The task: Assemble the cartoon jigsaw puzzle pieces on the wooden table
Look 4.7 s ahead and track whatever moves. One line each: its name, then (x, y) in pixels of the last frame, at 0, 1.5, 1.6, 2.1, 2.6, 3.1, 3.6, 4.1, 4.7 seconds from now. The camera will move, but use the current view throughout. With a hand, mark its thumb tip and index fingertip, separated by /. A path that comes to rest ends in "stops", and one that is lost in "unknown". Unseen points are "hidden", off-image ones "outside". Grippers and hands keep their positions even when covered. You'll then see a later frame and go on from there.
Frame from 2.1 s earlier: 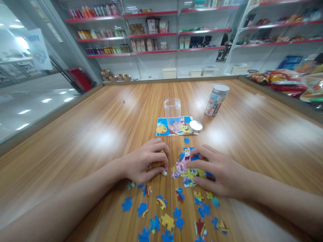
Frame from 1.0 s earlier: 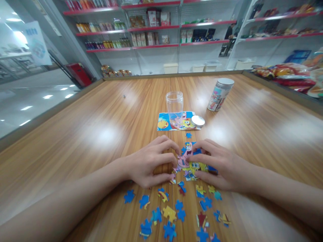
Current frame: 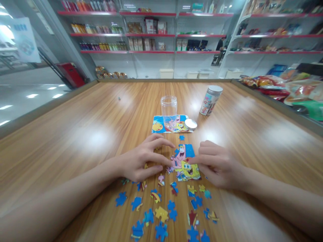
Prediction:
pink jigsaw piece: (161, 180) (161, 180) (161, 180) (161, 180) (165, 179) (173, 173) (174, 174) (175, 174) (177, 172)
blue and dark red jigsaw piece: (174, 188) (174, 188) (174, 188) (173, 197) (175, 204) stops
blue jigsaw piece with yellow arc: (156, 196) (156, 196) (159, 188) (159, 191) (160, 189) (173, 185) (173, 185) (153, 189) (153, 189)
left hand: (161, 169)/(173, 168) (160, 194)/(163, 175) (165, 187)/(163, 174) (163, 185)/(158, 174) (162, 177)/(164, 174) (175, 175)/(176, 167) (168, 174)/(177, 171) (156, 168)/(178, 172) (158, 174)/(177, 182)
right hand: (200, 162)/(191, 167) (197, 163)/(189, 166) (197, 163)/(188, 166) (189, 211)/(177, 195) (190, 187)/(183, 180) (189, 180)/(187, 176) (189, 180)/(183, 175) (190, 177)/(181, 173) (198, 160)/(189, 160)

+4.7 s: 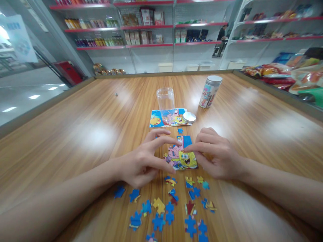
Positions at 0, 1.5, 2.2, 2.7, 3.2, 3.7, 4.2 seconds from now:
orange and yellow patterned jigsaw piece: hidden (141, 153) (141, 153) (141, 155) (150, 150) (166, 150) (165, 155)
left hand: (156, 168)/(174, 175) (138, 136)/(138, 142) (132, 135)/(133, 139) (143, 152)/(145, 151) (151, 153)/(147, 147) (165, 152)/(161, 152) (164, 148)/(162, 148)
right hand: (196, 153)/(187, 153) (206, 143)/(200, 149) (214, 135)/(207, 139) (211, 134)/(206, 139) (210, 135)/(205, 139) (211, 137)/(205, 143) (209, 137)/(204, 142)

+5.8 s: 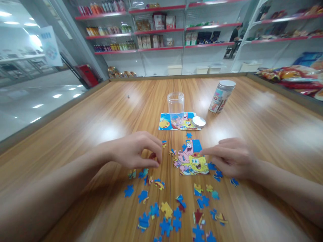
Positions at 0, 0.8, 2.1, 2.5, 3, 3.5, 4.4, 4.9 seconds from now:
red, yellow and blue striped jigsaw piece: (148, 180) (172, 172) (174, 170) (174, 168) (174, 169) (174, 167) stops
left hand: (160, 167)/(160, 169) (170, 176)/(174, 173) (175, 188)/(179, 169) (173, 186)/(184, 160) (171, 184)/(181, 167) (178, 175)/(176, 167) (175, 171)/(171, 166) (173, 172)/(169, 162)
right hand: (211, 155)/(201, 154) (210, 153)/(201, 154) (208, 163)/(195, 163) (210, 164)/(198, 165) (210, 164)/(198, 165) (208, 164)/(200, 166) (192, 174)/(180, 165) (192, 173)/(179, 164)

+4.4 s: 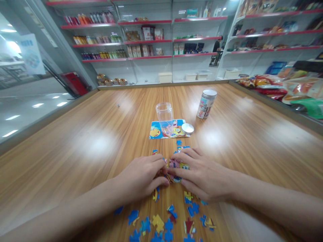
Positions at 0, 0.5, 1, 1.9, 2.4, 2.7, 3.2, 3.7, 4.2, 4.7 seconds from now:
left hand: (167, 180)/(163, 176) (165, 182)/(160, 171) (166, 180)/(162, 180) (163, 179)/(162, 178) (163, 181)/(160, 179) (163, 180)/(160, 180) (164, 185)/(157, 184) (162, 185)/(161, 185) (162, 187)/(160, 180) (168, 187)/(160, 176)

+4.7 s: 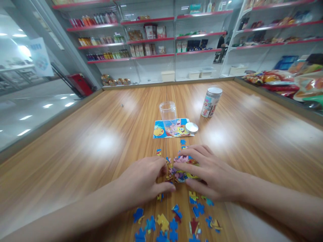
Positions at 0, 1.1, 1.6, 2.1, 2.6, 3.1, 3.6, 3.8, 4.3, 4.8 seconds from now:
blue and dark red jigsaw piece: (177, 212) (177, 212) (177, 212) (177, 212) (177, 212) (177, 212) (177, 213) (178, 213) (180, 209) (182, 204)
red, yellow and blue striped jigsaw piece: (169, 176) (167, 168) (168, 167) (169, 168) stops
left hand: (172, 186)/(164, 175) (160, 168)/(162, 169) (164, 166)/(166, 168) (159, 167)/(171, 172) (157, 167)/(171, 172) (161, 171)/(165, 175) (162, 171)/(168, 174) (161, 170)/(171, 168) (160, 169)/(169, 168) (155, 149)/(162, 151)
right hand: (188, 181)/(175, 167) (187, 183)/(176, 174) (187, 183)/(176, 173) (187, 182)/(176, 173) (186, 183)/(175, 173) outside/(198, 214) (189, 231)/(183, 209) (183, 221)/(183, 207) (183, 217)/(184, 206) (197, 153)/(190, 145)

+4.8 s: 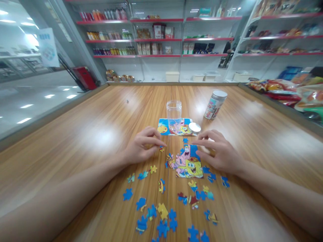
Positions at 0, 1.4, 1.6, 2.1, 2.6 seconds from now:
blue and dark red jigsaw piece: (182, 198) (182, 198) (182, 198) (178, 198) (173, 185)
left hand: (158, 145)/(166, 147) (160, 148)/(166, 154) (175, 174)/(176, 174) (174, 198)/(175, 195) (170, 184)/(171, 183)
right hand: (199, 152)/(192, 144) (200, 157)/(194, 155) stops

